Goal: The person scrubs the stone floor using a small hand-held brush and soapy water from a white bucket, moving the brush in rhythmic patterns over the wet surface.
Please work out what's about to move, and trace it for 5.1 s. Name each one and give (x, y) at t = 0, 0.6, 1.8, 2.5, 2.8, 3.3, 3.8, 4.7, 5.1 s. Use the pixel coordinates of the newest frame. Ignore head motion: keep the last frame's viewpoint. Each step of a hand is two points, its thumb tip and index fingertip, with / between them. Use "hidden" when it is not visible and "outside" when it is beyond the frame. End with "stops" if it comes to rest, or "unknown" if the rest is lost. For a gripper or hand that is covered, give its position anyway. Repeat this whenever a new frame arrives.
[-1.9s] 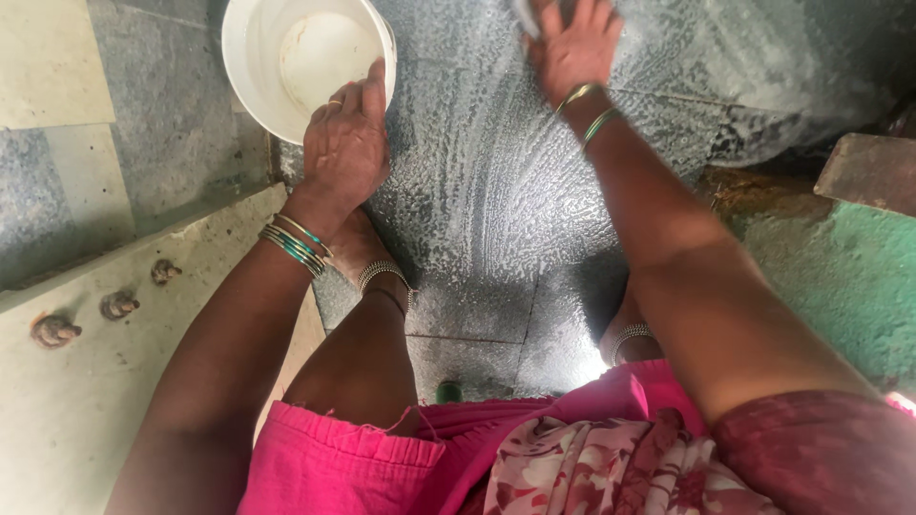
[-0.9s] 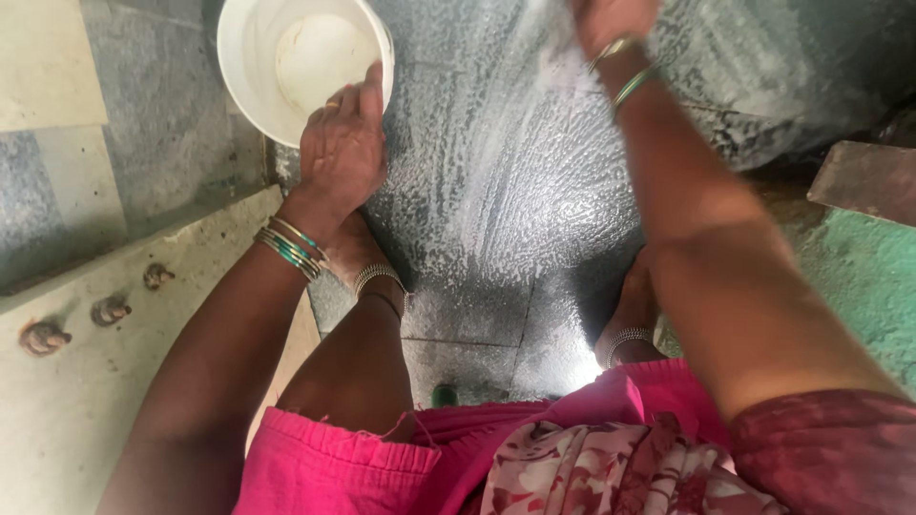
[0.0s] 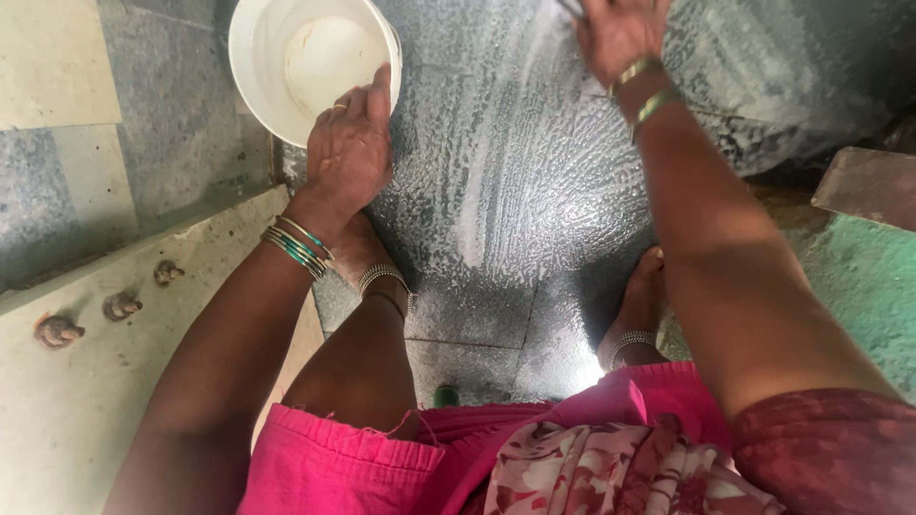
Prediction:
small oval scrub brush: (584, 4) (617, 84) (525, 73) (758, 82) (572, 17) (644, 8) (737, 93) (719, 113) (436, 124)
right hand: (576, 33)/(577, 11) (595, 99)/(633, 78) (510, 110)/(531, 68) (706, 91)/(767, 61) (549, 60)/(579, 17) (615, 42)/outside (685, 112)/(749, 103) (682, 126)/(727, 117) (441, 143)/(451, 122)

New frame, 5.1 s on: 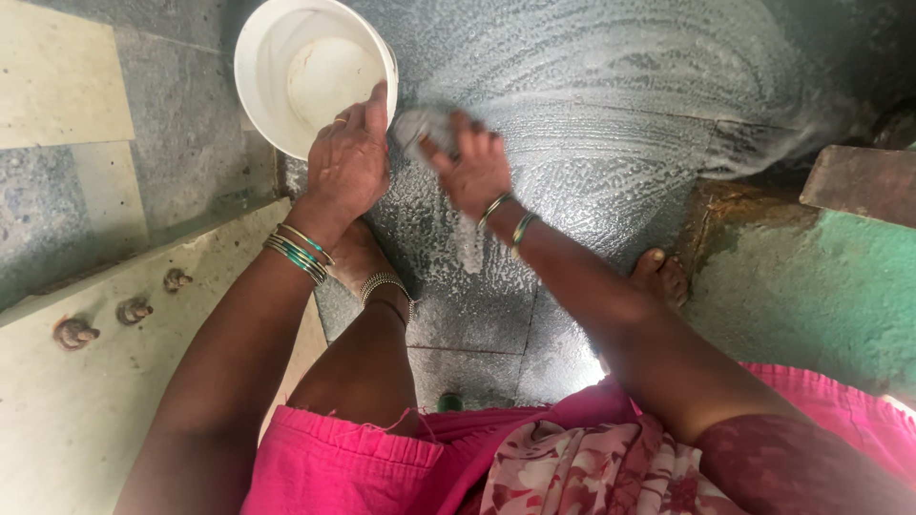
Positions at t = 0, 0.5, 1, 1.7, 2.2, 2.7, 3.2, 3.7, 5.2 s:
small oval scrub brush: (429, 133) (719, 37) (448, 177) (651, 29) (513, 179) (511, 173) (506, 32) (432, 222) (723, 100)
right hand: (435, 151)/(444, 131) (667, 63)/(717, 30) (466, 221)/(435, 186) (621, 76)/(663, 41) (512, 202)/(513, 173) (506, 182)/(520, 180) (514, 87)/(502, 27) (452, 246)/(414, 235) (664, 106)/(710, 85)

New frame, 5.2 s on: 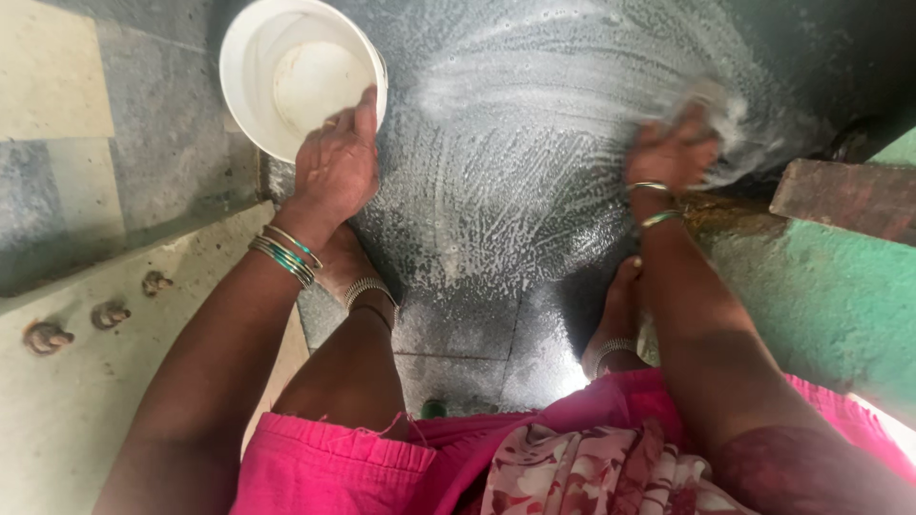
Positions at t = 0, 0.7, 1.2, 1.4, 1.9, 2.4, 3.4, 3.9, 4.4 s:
small oval scrub brush: (697, 112) (430, 60) (583, 106) (582, 19) (483, 224) (539, 90) (490, 228) (534, 20) (455, 272)
right hand: (642, 116)/(686, 97) (442, 118)/(440, 67) (559, 141)/(594, 113) (552, 39)/(608, 12) (477, 226)/(472, 211) (537, 121)/(549, 79) (504, 227)/(482, 215) (508, 49)/outside (468, 262)/(435, 268)

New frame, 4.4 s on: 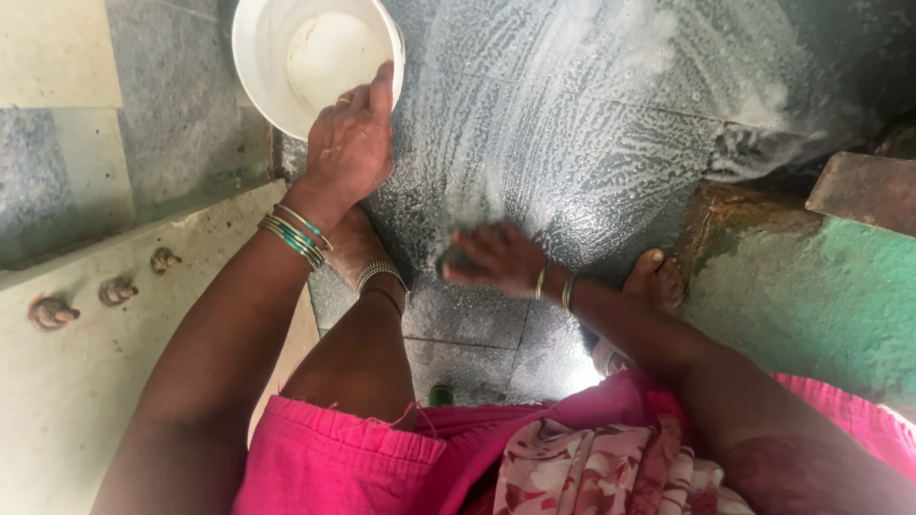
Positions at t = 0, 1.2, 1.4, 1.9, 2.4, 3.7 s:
small oval scrub brush: (467, 260) outside (539, 98) (555, 20) (526, 207) (563, 21)
right hand: (480, 251)/(446, 256) (558, 18)/(561, 0) (559, 123)/(542, 74) (558, 55)/(531, 24) (535, 185)/(553, 175) (548, 60)/(550, 8)

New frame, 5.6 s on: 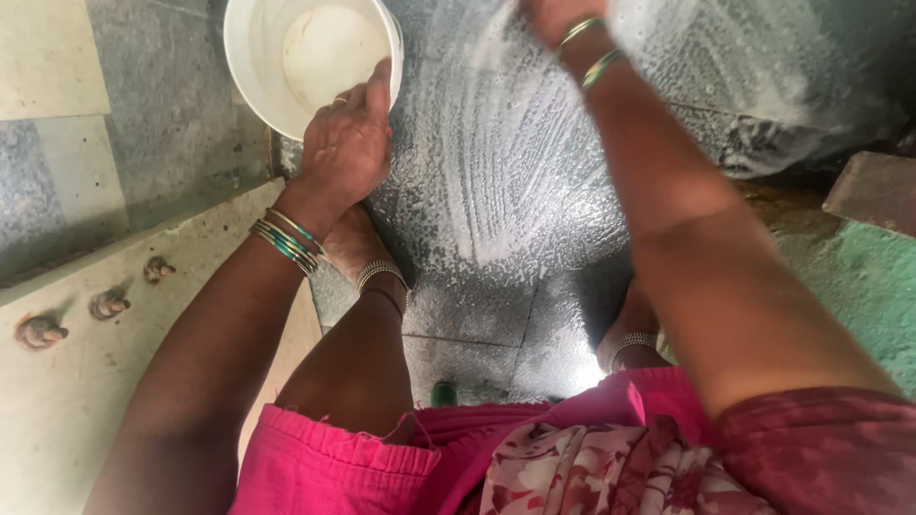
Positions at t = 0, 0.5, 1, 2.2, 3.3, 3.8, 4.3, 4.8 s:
small oval scrub brush: hidden (480, 237) hidden (602, 88) (489, 232) (511, 6) (468, 250) (480, 186)

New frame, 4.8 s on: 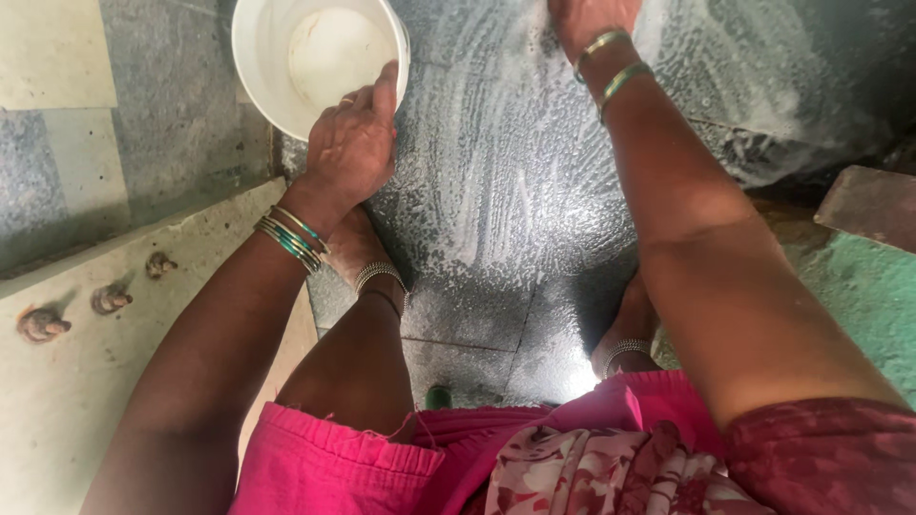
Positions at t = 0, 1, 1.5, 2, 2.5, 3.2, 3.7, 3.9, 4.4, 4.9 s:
small oval scrub brush: (481, 189) (511, 49) (485, 150) outside (529, 152) (505, 217) outside (515, 155) (517, 44) (515, 161)

